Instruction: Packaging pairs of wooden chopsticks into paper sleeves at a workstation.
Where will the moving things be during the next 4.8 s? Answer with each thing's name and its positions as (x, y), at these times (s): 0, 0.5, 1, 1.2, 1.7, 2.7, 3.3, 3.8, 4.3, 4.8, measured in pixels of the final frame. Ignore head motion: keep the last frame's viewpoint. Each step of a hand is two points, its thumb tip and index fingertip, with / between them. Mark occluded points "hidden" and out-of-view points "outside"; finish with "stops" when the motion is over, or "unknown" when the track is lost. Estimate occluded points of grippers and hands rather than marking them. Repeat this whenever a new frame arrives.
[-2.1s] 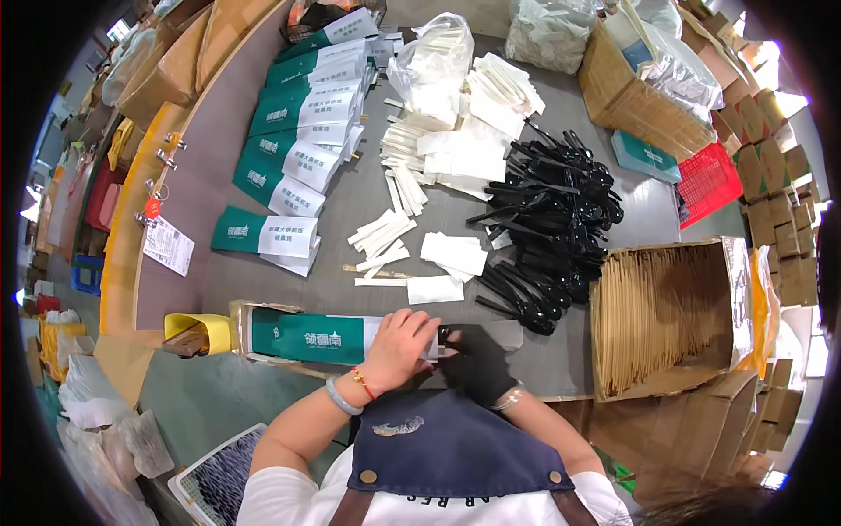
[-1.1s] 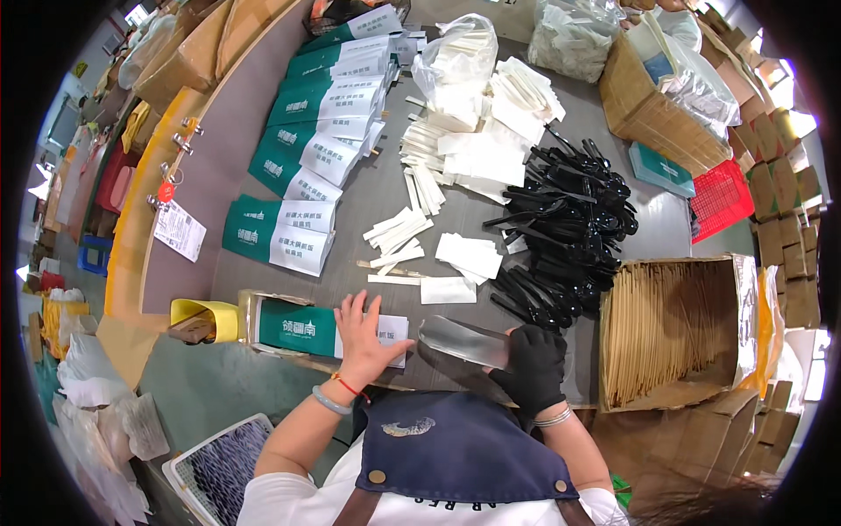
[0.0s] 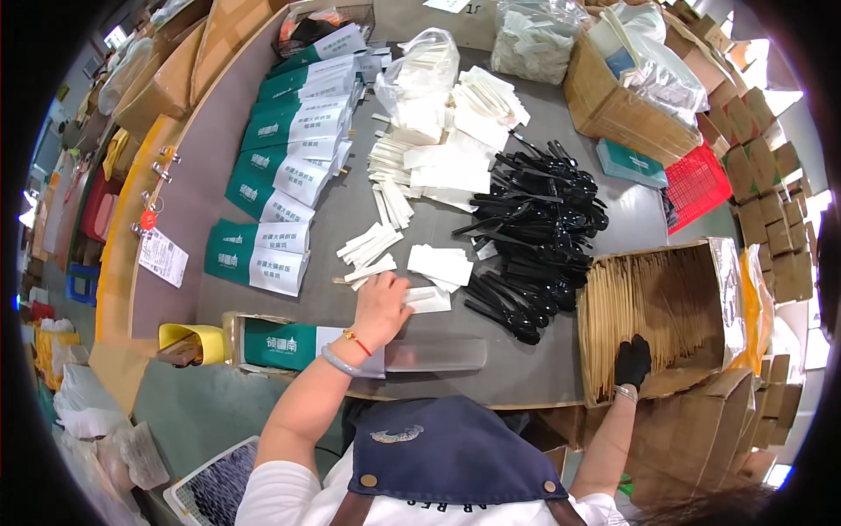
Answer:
shiny metal guide scoop: (436, 354) (436, 354) (436, 354) (436, 354) (436, 354) (466, 359) (461, 416) (450, 415) (475, 370) (475, 353)
green and white paper sleeve: (313, 347) (313, 347) (313, 347) (313, 347) (324, 348) (299, 269) (255, 266) stops
pair of wooden chopsticks: hidden (548, 269) (455, 311) (408, 344) (424, 359) hidden hidden hidden hidden hidden
folded white napkin: (426, 300) (430, 353) (427, 360) (427, 363) hidden hidden hidden hidden hidden hidden
left hand: (408, 307)/(406, 293) (413, 359)/(415, 341) (402, 385)/(412, 368) (396, 384)/(407, 368) (392, 381)/(396, 338) (362, 286)/(370, 276) (337, 413)/(326, 403) (349, 405)/(341, 395) (359, 369)/(357, 355) (384, 348)/(365, 319)
right hand: (626, 340)/(633, 339) (563, 323)/(572, 313) (491, 333)/(496, 326) (448, 356)/(449, 345) (456, 372)/(441, 353) (502, 367)/(517, 338) (432, 368)/(425, 352) (415, 367)/(409, 358) (464, 368)/(465, 355) (496, 380)/(511, 348)

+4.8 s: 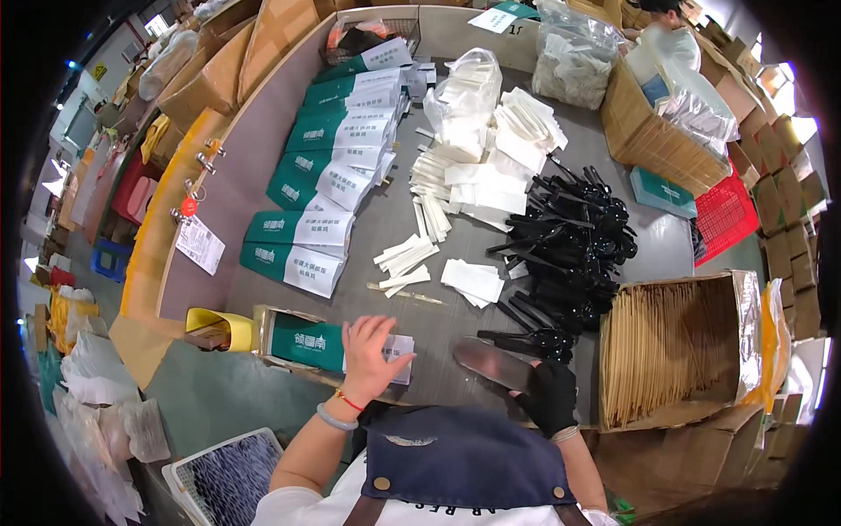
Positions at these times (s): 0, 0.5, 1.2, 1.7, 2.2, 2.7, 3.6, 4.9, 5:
shiny metal guide scoop: (497, 366) (440, 370) (459, 369) stops
green and white paper sleeve: (338, 348) (338, 348) (338, 348) (338, 348) (338, 348) (338, 348) (360, 348) (290, 279) (290, 279)
pair of wooden chopsticks: hidden hidden hidden (681, 342) (489, 315) (435, 348) hidden hidden hidden
black plastic spoon: (519, 338) (519, 338) (519, 338) (519, 338) (503, 338) (449, 357) hidden hidden hidden
folded white napkin: hidden hidden hidden (470, 279) (458, 365) (449, 371) hidden hidden hidden
left hand: (408, 356)/(394, 325) (415, 361)/(387, 320) (413, 288)/(412, 285) (454, 296)/(452, 276) (441, 368)/(446, 351) (418, 392)/(429, 372) (432, 376)/(448, 342) (409, 312)/(405, 301) (406, 301)/(403, 300)
right hand: (513, 397)/(531, 366) (450, 391)/(460, 354) (648, 373)/(655, 371) (658, 375)/(660, 372) (520, 337)/(526, 332) (469, 368)/(473, 358) (443, 374)/(452, 355) (494, 368)/(505, 344) (570, 359)/(582, 348)

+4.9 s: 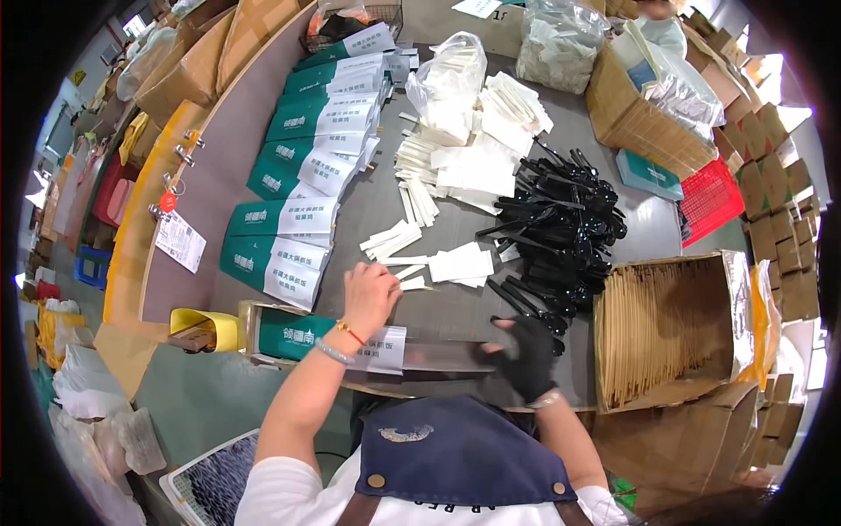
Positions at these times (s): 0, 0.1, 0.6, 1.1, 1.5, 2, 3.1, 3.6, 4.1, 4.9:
shiny metal guide scoop: (447, 355) (447, 355) (447, 355) (447, 355) (447, 355) (447, 355) (463, 351) (425, 352) (493, 350) (493, 350)
green and white paper sleeve: (326, 341) (326, 341) (326, 341) (326, 341) (326, 341) (342, 344) (274, 248) stops
pair of wooden chopsticks: hidden hidden hidden (502, 313) (436, 350) (440, 362) hidden hidden hidden hidden
black plastic spoon: hidden (528, 336) (528, 336) (514, 329) (481, 339) (438, 351) hidden hidden hidden hidden
black plastic spoon: hidden hidden hidden hidden hidden hidden hidden (529, 335) (529, 335) (512, 310)
folded white napkin: hidden hidden (453, 258) (452, 346) (452, 362) hidden hidden hidden hidden hidden
folded white napkin: hidden hidden hidden hidden hidden hidden hidden hidden (457, 258) (461, 358)
left hand: (399, 300)/(395, 288) (395, 288)/(393, 287) (434, 275)/(434, 259) (437, 346)/(433, 332) (423, 384)/(433, 367) (413, 379)/(424, 338) (402, 349)/(377, 306) (402, 322)/(393, 293) (440, 275)/(437, 262) (431, 376)/(438, 359)
right hand: (490, 354)/(500, 328) (567, 341)/(578, 329) (639, 356)/(641, 359) (529, 338)/(535, 329) (475, 354)/(476, 346) (462, 376)/(453, 354) (485, 380)/(505, 347) (437, 369)/(448, 337) (633, 360)/(641, 358) (524, 339)/(530, 330)

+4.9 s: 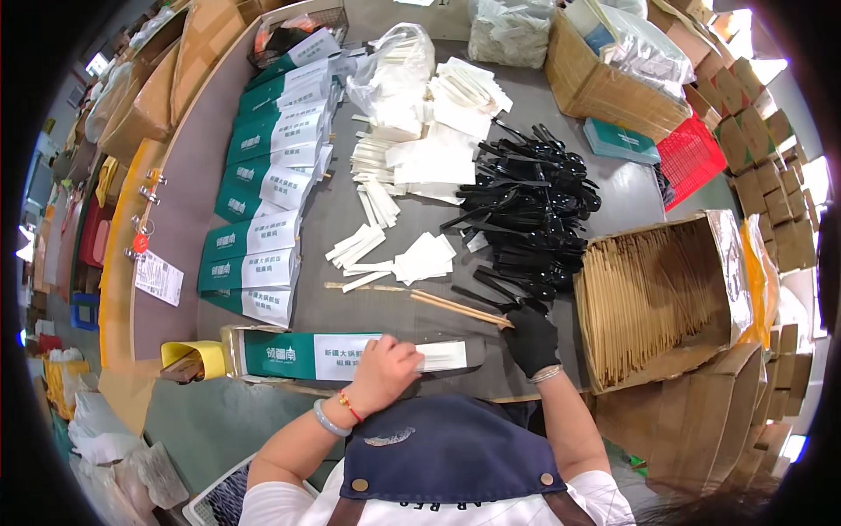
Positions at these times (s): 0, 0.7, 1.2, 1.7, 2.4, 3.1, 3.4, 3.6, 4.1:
shiny metal guide scoop: (461, 354) (461, 354) (426, 355) (438, 342) (442, 355) stops
green and white paper sleeve: (314, 355) (323, 356) (334, 355) (244, 280) stops
pair of wooden chopsticks: (463, 309) (428, 361) hidden hidden hidden hidden hidden hidden hidden
pair of wooden chopsticks: hidden hidden hidden hidden hidden (653, 285) (465, 286) (463, 305) (448, 358)
black plastic spoon: (486, 301) (425, 351) hidden hidden hidden hidden hidden hidden hidden
black plastic spoon: hidden (487, 308) (487, 308) (487, 308) (487, 308) (487, 308) (477, 307) (464, 318) (431, 346)
folded white napkin: hidden hidden hidden hidden hidden (428, 259) (438, 349) (439, 355) (432, 358)
left hand: (415, 377)/(418, 359) (400, 382)/(402, 340) (415, 372)/(435, 345) (349, 330)/(345, 298) (368, 290)/(363, 279) (411, 277)/(403, 268) (417, 353)/(415, 339) (410, 378)/(415, 360) (382, 380)/(380, 341)
right hand: (505, 327)/(509, 317) (455, 368)/(446, 350) (442, 370)/(448, 341) (480, 365)/(492, 327) (500, 330)/(512, 303) (633, 320)/(634, 321) (498, 314)/(504, 303) (488, 321)/(491, 314) (474, 366)/(463, 343)

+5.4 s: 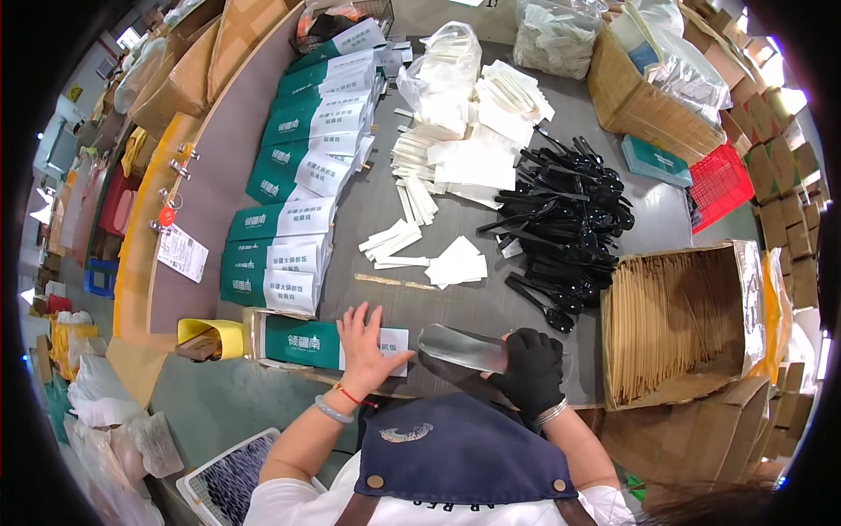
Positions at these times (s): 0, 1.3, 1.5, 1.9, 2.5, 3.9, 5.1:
shiny metal guide scoop: (465, 350) (476, 355) (476, 355) (476, 355) (476, 355) (440, 356) (464, 351)
green and white paper sleeve: (335, 345) (335, 345) (335, 345) (335, 345) (346, 346) (268, 255) (268, 255)
pair of wooden chopsticks: hidden (675, 309) (558, 277) (491, 312) (444, 361) hidden hidden
black plastic spoon: (540, 305) (540, 305) (540, 305) (502, 324) (441, 350) hidden hidden
folded white napkin: hidden (462, 268) (473, 304) (456, 355) hidden hidden hidden
folded white napkin: hidden (450, 260) (450, 260) (450, 260) (450, 260) (450, 260) (465, 324)
left hand: (405, 352)/(380, 308) (443, 282)/(439, 268) (450, 316)/(443, 306) (430, 379)/(438, 363) (419, 378)/(426, 337) (411, 352)/(381, 306) (451, 330)/(444, 316)
right hand: (487, 376)/(507, 340) (657, 348)/(663, 344) (572, 318)/(579, 310) (519, 331)/(522, 321) (463, 377)/(454, 349) (451, 379)/(468, 341) (617, 333)/(621, 327)

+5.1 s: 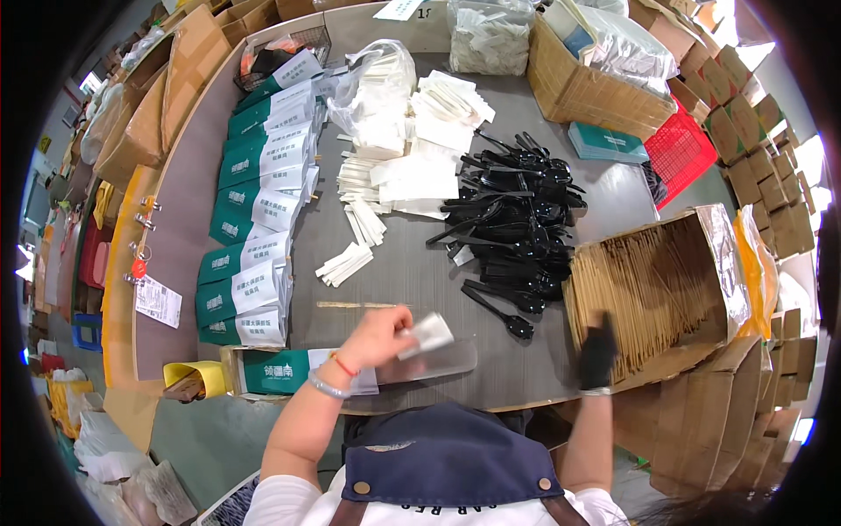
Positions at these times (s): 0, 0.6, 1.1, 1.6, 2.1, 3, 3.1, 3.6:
shiny metal guide scoop: (431, 363) (431, 363) (431, 363) (431, 363) (432, 353) (401, 364) (425, 365) (425, 365)
green and white paper sleeve: (307, 371) (307, 371) (310, 370) (322, 372) (319, 354) (237, 296) stops
pair of wooden chopsticks: hidden (410, 352) (432, 359) (436, 365) hidden hidden hidden hidden
black plastic spoon: (499, 313) (414, 361) (428, 352) (420, 355) hidden hidden hidden hidden
folded white napkin: (424, 335) (421, 369) (404, 363) hidden hidden hidden hidden hidden
left hand: (416, 343)/(407, 331) (401, 399)/(412, 377) (379, 391)/(377, 355) (409, 386)/(416, 347) (375, 368)/(389, 350) (387, 361)/(363, 320) (414, 335)/(407, 302) (405, 323)/(411, 301)
right hand: (587, 320)/(591, 314) (448, 358)/(448, 344) (483, 365)/(473, 347) (455, 364)/(457, 359) (456, 372)/(461, 332) (411, 383)/(411, 345) (438, 361)/(444, 325) (612, 336)/(626, 326)

